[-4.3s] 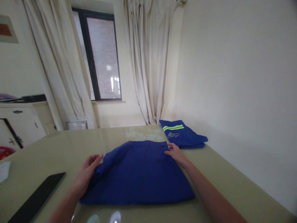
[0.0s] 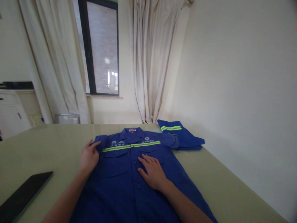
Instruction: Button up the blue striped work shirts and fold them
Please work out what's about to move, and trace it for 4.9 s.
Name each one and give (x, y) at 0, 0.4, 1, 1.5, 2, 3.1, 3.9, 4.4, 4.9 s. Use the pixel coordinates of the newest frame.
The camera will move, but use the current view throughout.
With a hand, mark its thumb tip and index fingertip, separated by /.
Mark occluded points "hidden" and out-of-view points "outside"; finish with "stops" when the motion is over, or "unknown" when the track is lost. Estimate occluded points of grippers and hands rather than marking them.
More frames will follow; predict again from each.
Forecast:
blue striped work shirt: hidden (136, 170) (131, 169) (133, 163) (132, 163) (133, 166) stops
right hand: (139, 169)/(138, 158) (137, 164)/(137, 153) (143, 152)/(139, 146) (129, 218)/(130, 205) (133, 203)/(135, 204) (135, 202)/(134, 199) (135, 196)/(135, 200) (136, 198)/(135, 200) (136, 199)/(138, 197)

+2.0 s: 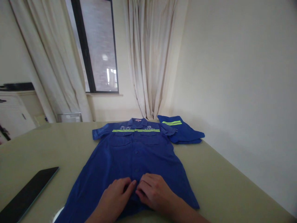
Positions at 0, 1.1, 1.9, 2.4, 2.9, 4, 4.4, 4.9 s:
left hand: (135, 181)/(132, 193) (138, 176)/(136, 186) (140, 181)/(138, 184) (140, 185)/(138, 184) (139, 185)/(137, 185) (134, 192)/(135, 187) (126, 190)/(132, 183) (136, 181)/(135, 181)
right hand: (137, 191)/(139, 192) (138, 190)/(137, 188) (139, 185)/(139, 189) (140, 187)/(139, 189) (140, 188)/(141, 187) (139, 192)/(135, 176) (140, 192)/(135, 172) (135, 191)/(135, 176)

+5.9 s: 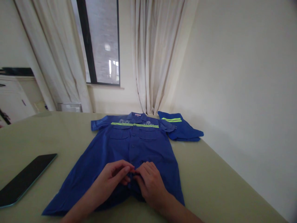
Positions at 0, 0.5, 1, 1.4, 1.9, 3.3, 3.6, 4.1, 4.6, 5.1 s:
blue striped work shirt: (132, 151) (133, 152) (132, 157) (132, 157) (132, 158) (132, 164) stops
left hand: (132, 170)/(135, 172) (134, 179)/(136, 180) (133, 220)/(129, 222) (132, 166)/(132, 172) (136, 170)/(133, 174) (135, 193)/(136, 198) (136, 159)/(133, 169) (138, 153)/(135, 158) (138, 151)/(135, 154) (136, 155)/(137, 158)
right hand: (136, 173)/(136, 176) (137, 177)/(137, 178) (135, 177)/(133, 171) (134, 172)/(134, 174) (135, 175)/(133, 176) (139, 167)/(136, 161) (133, 160)/(135, 160) (134, 158)/(137, 159) (136, 159)/(136, 160) (136, 155)/(138, 148)

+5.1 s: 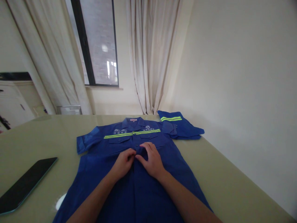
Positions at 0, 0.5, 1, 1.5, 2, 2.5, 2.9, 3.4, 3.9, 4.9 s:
blue striped work shirt: (134, 166) (134, 167) (134, 166) (135, 166) (136, 167) (136, 173) (137, 174) stops
left hand: (138, 156)/(138, 159) (141, 179)/(144, 174) (133, 144)/(133, 149) (136, 143)/(138, 147) (138, 158)/(140, 148) (136, 151)/(137, 150) (135, 143)/(135, 143) (135, 143)/(135, 143) (134, 142)/(138, 141) unknown
right hand: (137, 155)/(139, 149) (139, 151)/(138, 149) (138, 149)/(137, 150) (138, 148)/(139, 149) (140, 145)/(139, 145) (138, 144)/(138, 145) (138, 145)/(138, 145) (138, 144)/(138, 145) (140, 142)/(140, 144) (141, 138)/(140, 143)

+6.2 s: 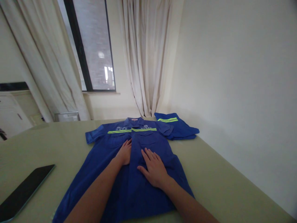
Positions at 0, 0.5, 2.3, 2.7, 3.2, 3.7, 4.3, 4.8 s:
blue striped work shirt: (131, 160) (130, 161) (130, 162) (129, 165) (129, 165) (131, 176) (136, 172) (137, 169)
right hand: (138, 167)/(141, 151) (129, 197)/(131, 169) (130, 198)/(131, 170) (130, 193)/(131, 169) (133, 200)/(133, 176) (127, 194)/(139, 186) (150, 155)/(152, 163) (163, 148)/(163, 149)

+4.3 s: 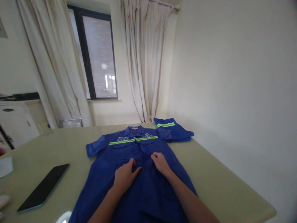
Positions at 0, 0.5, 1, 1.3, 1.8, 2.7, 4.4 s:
blue striped work shirt: (138, 170) (140, 167) (136, 167) (138, 166) (110, 129) (88, 151) (88, 151)
blue striped work shirt: (174, 129) (174, 129) (174, 129) (174, 129) (174, 129) (167, 136) (151, 162)
left hand: (140, 165)/(135, 165) (133, 160)/(133, 165) (101, 151)/(99, 153) (136, 161)/(135, 156) (95, 118)/(93, 114) (121, 161)/(122, 153) (121, 156)/(120, 150)
right hand: (151, 154)/(153, 161) (162, 148)/(162, 149) (165, 147)/(164, 148) (162, 146)/(162, 152) (173, 145)/(172, 147) (157, 150)/(155, 149) (170, 153)/(174, 146)

